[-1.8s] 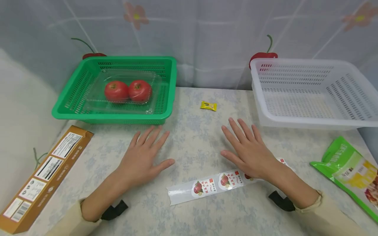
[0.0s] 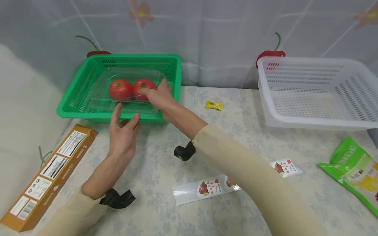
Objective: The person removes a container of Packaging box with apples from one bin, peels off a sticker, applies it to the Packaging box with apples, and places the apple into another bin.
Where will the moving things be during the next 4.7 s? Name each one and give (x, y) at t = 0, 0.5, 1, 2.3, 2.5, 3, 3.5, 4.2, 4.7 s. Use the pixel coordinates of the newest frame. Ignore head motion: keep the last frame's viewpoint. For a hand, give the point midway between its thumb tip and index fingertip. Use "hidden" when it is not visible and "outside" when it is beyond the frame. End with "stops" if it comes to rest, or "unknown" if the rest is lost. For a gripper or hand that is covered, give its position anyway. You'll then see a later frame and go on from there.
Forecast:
clear plastic box with two apples: (129, 90) (128, 90) (126, 90) (124, 76) (126, 74) (154, 78) (193, 94) (222, 121) (222, 127)
right hand: (157, 83) (153, 89) (151, 91) (146, 79) (151, 78) (192, 87) (228, 103) (257, 124) (253, 136)

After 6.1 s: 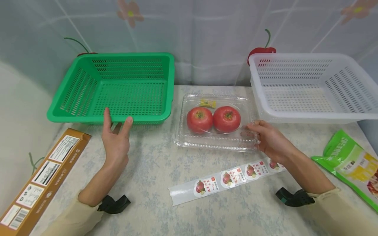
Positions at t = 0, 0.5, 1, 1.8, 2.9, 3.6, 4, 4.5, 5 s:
left hand: (119, 112) (119, 113) (123, 120) (191, 183) (190, 192) stops
right hand: (249, 127) (257, 126) (266, 139) (213, 179) (198, 186) (198, 189) (199, 190) (198, 191) (199, 194)

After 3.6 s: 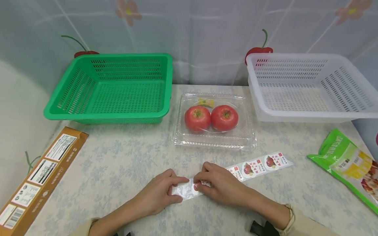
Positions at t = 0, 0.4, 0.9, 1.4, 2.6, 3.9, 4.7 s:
apple label sticker: (197, 187) (198, 187) (200, 187) (202, 186) (201, 185) (207, 183) (218, 178)
right hand: (196, 187) (197, 188) (196, 189) (197, 192) (199, 186) (209, 186) (217, 182)

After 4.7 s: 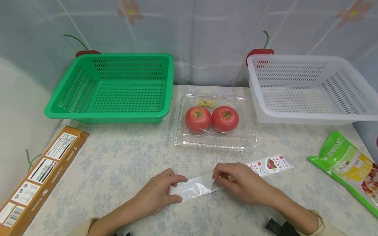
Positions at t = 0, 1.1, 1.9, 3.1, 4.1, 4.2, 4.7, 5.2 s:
apple label sticker: (219, 178) (219, 116) (212, 119) stops
left hand: (187, 191) (187, 191) (188, 183) (194, 145) (193, 145) (193, 144) (205, 140) (203, 140)
right hand: (217, 183) (226, 114) (216, 120) (219, 116) (212, 117) (212, 117) (212, 118) (216, 118)

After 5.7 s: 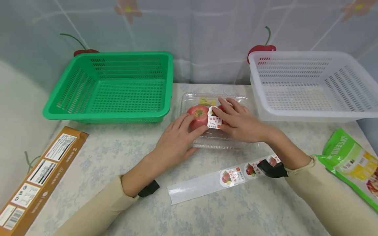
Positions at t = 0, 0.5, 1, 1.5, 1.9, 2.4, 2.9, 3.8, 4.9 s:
left hand: (203, 139) (203, 139) (203, 139) (203, 139) (203, 139) (201, 131) (199, 127) stops

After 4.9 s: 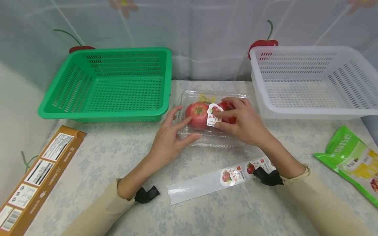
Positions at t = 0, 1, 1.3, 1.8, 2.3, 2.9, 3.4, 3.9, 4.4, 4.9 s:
left hand: (198, 126) (198, 127) (198, 127) (196, 127) (196, 128) (191, 116) stops
right hand: (216, 120) (219, 135) (220, 135) (217, 118) (221, 116) (223, 123) (222, 121) (227, 114) (306, 112) (351, 104)

